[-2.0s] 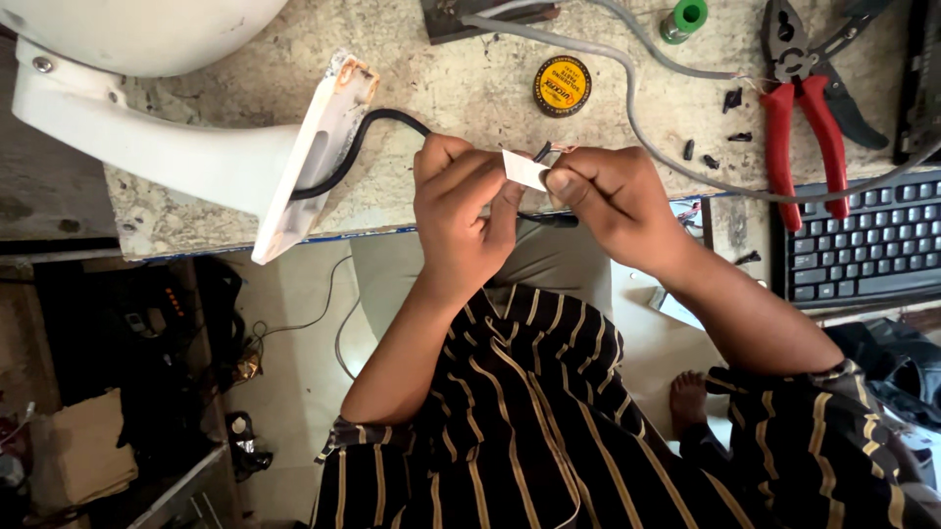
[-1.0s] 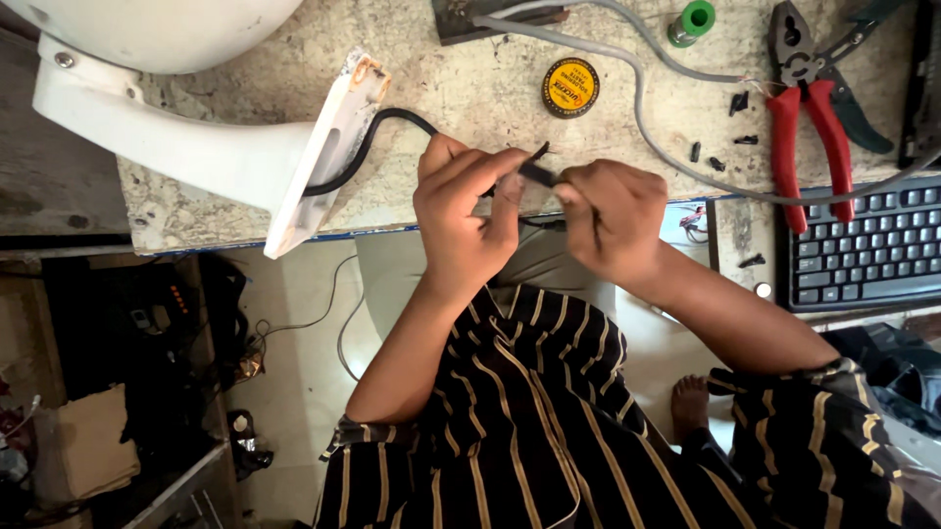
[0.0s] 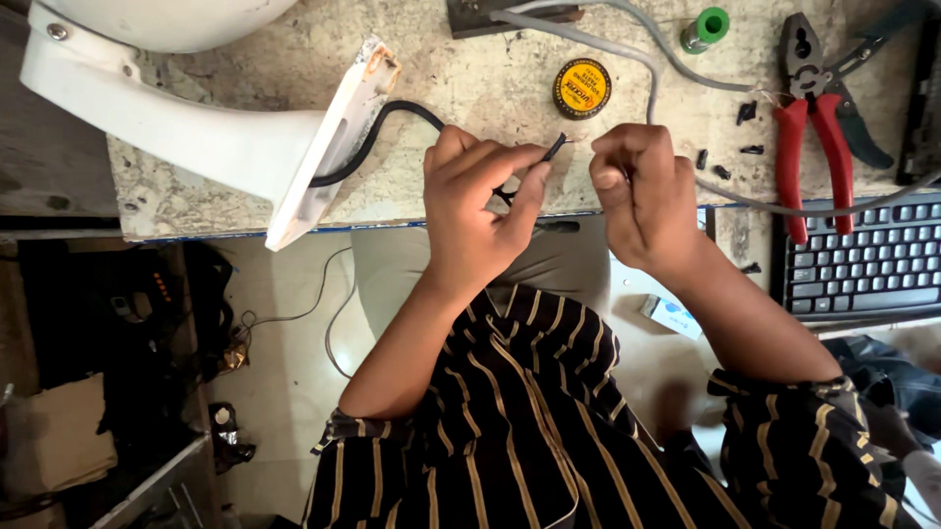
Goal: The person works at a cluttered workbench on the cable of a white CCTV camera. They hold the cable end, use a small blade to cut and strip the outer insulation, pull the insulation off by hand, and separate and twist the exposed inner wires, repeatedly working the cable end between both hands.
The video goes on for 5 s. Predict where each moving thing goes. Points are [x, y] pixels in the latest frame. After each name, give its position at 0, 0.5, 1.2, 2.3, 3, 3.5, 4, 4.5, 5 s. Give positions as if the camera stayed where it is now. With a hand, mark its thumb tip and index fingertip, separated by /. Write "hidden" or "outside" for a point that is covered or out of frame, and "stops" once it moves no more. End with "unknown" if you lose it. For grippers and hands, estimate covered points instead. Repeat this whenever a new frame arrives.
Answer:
black camera cable: [434, 119] [434, 124] [440, 128] [443, 131] [447, 136] [445, 130] [449, 138] [460, 150] [453, 138]
small blade with white handle: [629, 176] [598, 195] [607, 203] [598, 198] [603, 180] [639, 192] [587, 205] [611, 162] [602, 162]
left hand: [545, 172]/[544, 154] [544, 182]/[544, 165] [537, 191]/[548, 174] [544, 194]/[546, 184] [544, 197]/[557, 178] [550, 189]/[557, 174] [544, 197]/[551, 183] [550, 182]/[560, 169] [564, 197]/[572, 176]
right hand: [604, 164]/[611, 146] [581, 169]/[571, 146] [573, 185]/[572, 156] [570, 188]/[585, 163] [579, 168]/[584, 161] [585, 179]/[589, 150] [586, 177]/[580, 158] [590, 153]/[593, 146] [589, 161]/[601, 151]

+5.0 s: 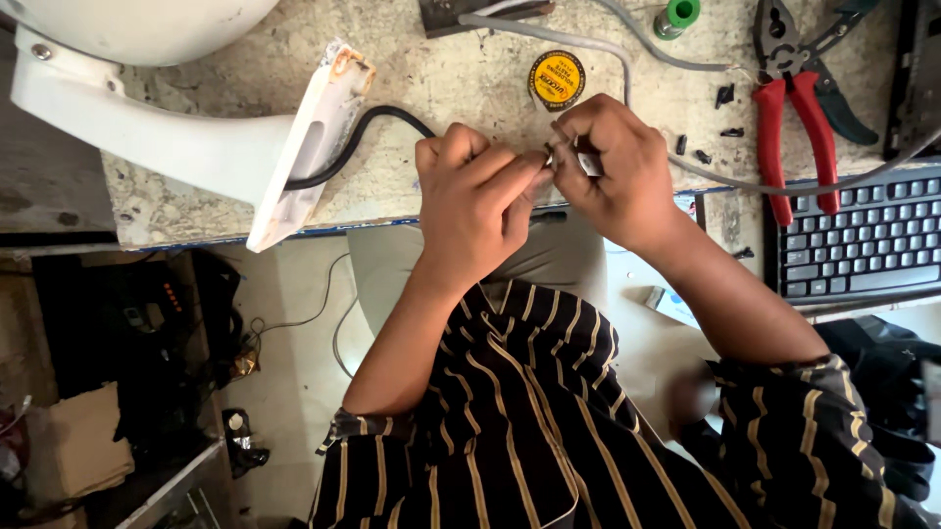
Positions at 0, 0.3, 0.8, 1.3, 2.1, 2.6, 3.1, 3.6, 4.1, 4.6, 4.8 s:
black camera cable: [423, 129] [426, 136] [400, 109] [401, 95] [409, 96] [407, 97] [412, 99] [418, 101] [417, 95] [416, 102] [423, 105]
small blade with white handle: [573, 147] [622, 111] [611, 126] [703, 123] [670, 85] stops
left hand: [537, 183]/[543, 161] [543, 185]/[538, 171] [536, 146]/[531, 117] [532, 114]/[524, 92] [541, 140]/[534, 122] [553, 160]/[545, 134] [564, 168]/[560, 146] [562, 168]/[564, 149] [558, 168]/[557, 148] [548, 171]/[551, 153] [550, 176]/[558, 155]
right hand: [562, 147]/[572, 135] [598, 101]/[593, 95] [586, 119]/[577, 98] [682, 96]/[699, 44] [616, 119]/[617, 105] [586, 151]/[593, 149] [605, 146]/[598, 128] [583, 146]/[577, 150] [591, 149]/[582, 142] [580, 162]/[572, 164] [583, 170]/[582, 170]

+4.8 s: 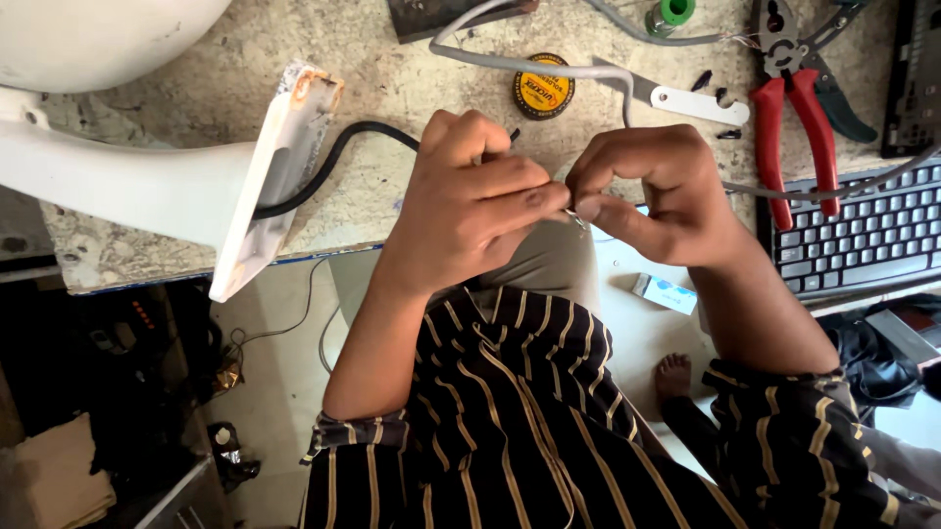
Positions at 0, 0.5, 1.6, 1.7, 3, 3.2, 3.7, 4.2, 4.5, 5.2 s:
black camera cable: [410, 141] [413, 156] [375, 144] [390, 152] [420, 153] [416, 153] [414, 154] [408, 159] [406, 164] [415, 156]
left hand: [556, 214]/[565, 193] [539, 233]/[548, 215] [449, 148]/[463, 157] [480, 164]/[490, 163] [550, 172]/[558, 149] [547, 170]/[556, 150] [551, 174]/[554, 156] [551, 182]/[552, 168] [551, 190]/[552, 176] [550, 181]/[550, 164]
right hand: [590, 205]/[589, 205] [563, 214]/[574, 230] [519, 252]/[523, 264] [514, 262]/[515, 266] [587, 177]/[597, 188] [593, 182]/[588, 195] [594, 164]/[596, 149] [598, 184]/[587, 172] [594, 168]/[587, 156] [579, 168]/[615, 103]

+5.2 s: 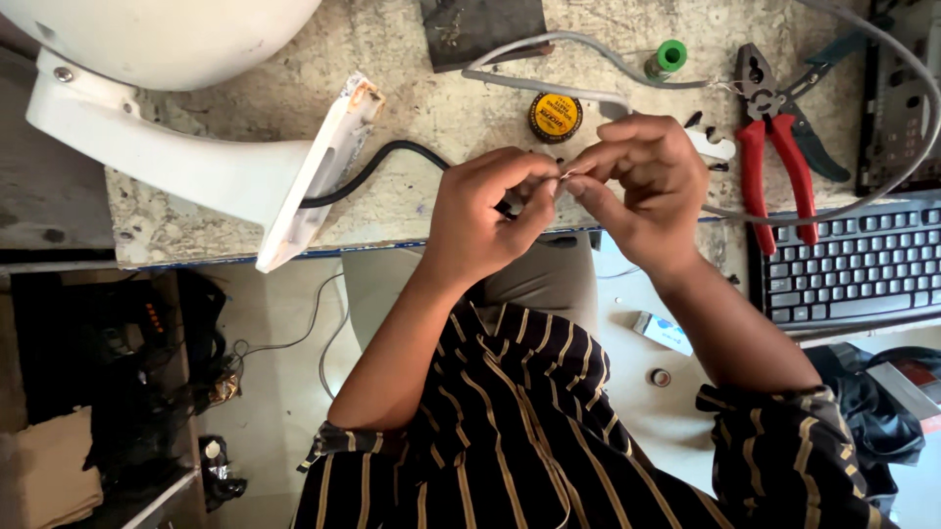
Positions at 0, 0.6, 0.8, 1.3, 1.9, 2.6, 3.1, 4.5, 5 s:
left hand: [552, 187]/[552, 172] [557, 192]/[551, 174] [560, 194]/[556, 177] [566, 206]/[555, 190] [572, 205]/[566, 188] [557, 192]/[554, 184] [561, 192]/[556, 188] [581, 206]/[571, 184] [567, 205]/[568, 188]
right hand: [576, 181]/[608, 126] [579, 194]/[610, 136] [579, 194]/[610, 130] [574, 200]/[580, 182] [595, 201]/[601, 193] [584, 204]/[582, 206] [586, 190]/[597, 179] [592, 193]/[603, 189] [599, 174]/[608, 166]

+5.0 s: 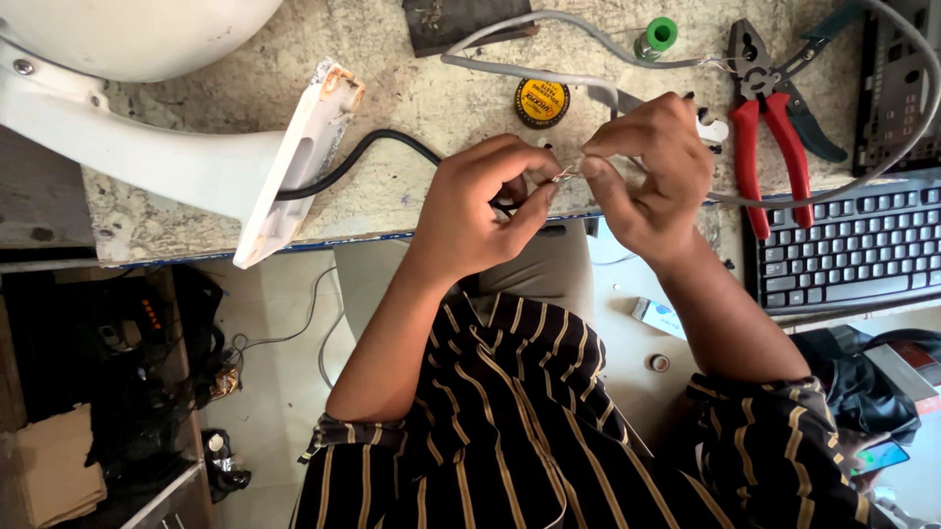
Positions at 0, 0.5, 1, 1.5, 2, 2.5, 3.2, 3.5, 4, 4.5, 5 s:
black camera cable: [431, 156] [429, 154] [434, 149] [435, 147] [434, 149] [424, 145] [431, 148] [430, 148] [438, 145] [442, 137] [438, 136]
left hand: [551, 192]/[551, 174] [551, 187]/[548, 156] [547, 178]/[547, 132] [550, 170]/[552, 145] [554, 185]/[552, 170] [538, 168]/[538, 159] [548, 171]/[544, 161] [547, 172]/[543, 162] [536, 175]/[535, 166] [553, 173]/[544, 162] [540, 168]/[536, 161]
right hand: [583, 160]/[592, 151] [571, 180]/[576, 174] [568, 163]/[567, 168] [601, 147]/[583, 149] [580, 158]/[594, 163] [569, 171]/[573, 159] [571, 178]/[574, 172] [573, 179]/[572, 168] [574, 181]/[565, 177] [563, 168]/[563, 151] [558, 177]/[560, 166]

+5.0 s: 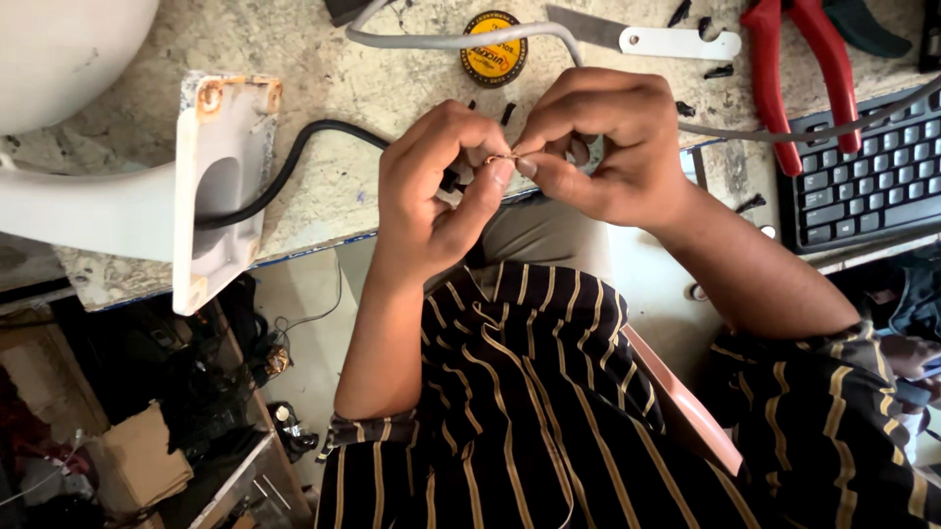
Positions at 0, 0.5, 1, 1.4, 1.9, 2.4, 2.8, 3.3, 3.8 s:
black camera cable: [376, 141] [370, 144] [377, 153] [375, 153] [356, 150] [354, 157] [358, 158] [344, 146] [350, 146]
left hand: [503, 158]/[495, 153] [487, 161]/[489, 154] [510, 179]/[506, 172] [511, 169]/[503, 156] [498, 158]/[494, 141] [496, 178]/[490, 169] [492, 168]/[494, 160] [485, 145]/[487, 142] [488, 158]/[493, 150]
right hand: [530, 161]/[530, 148] [538, 144]/[537, 134] [552, 144]/[540, 144] [547, 144]/[536, 137] [523, 147]/[525, 150] [532, 158]/[535, 146] [532, 174]/[527, 148] [521, 162]/[517, 161] [521, 136]/[524, 126]

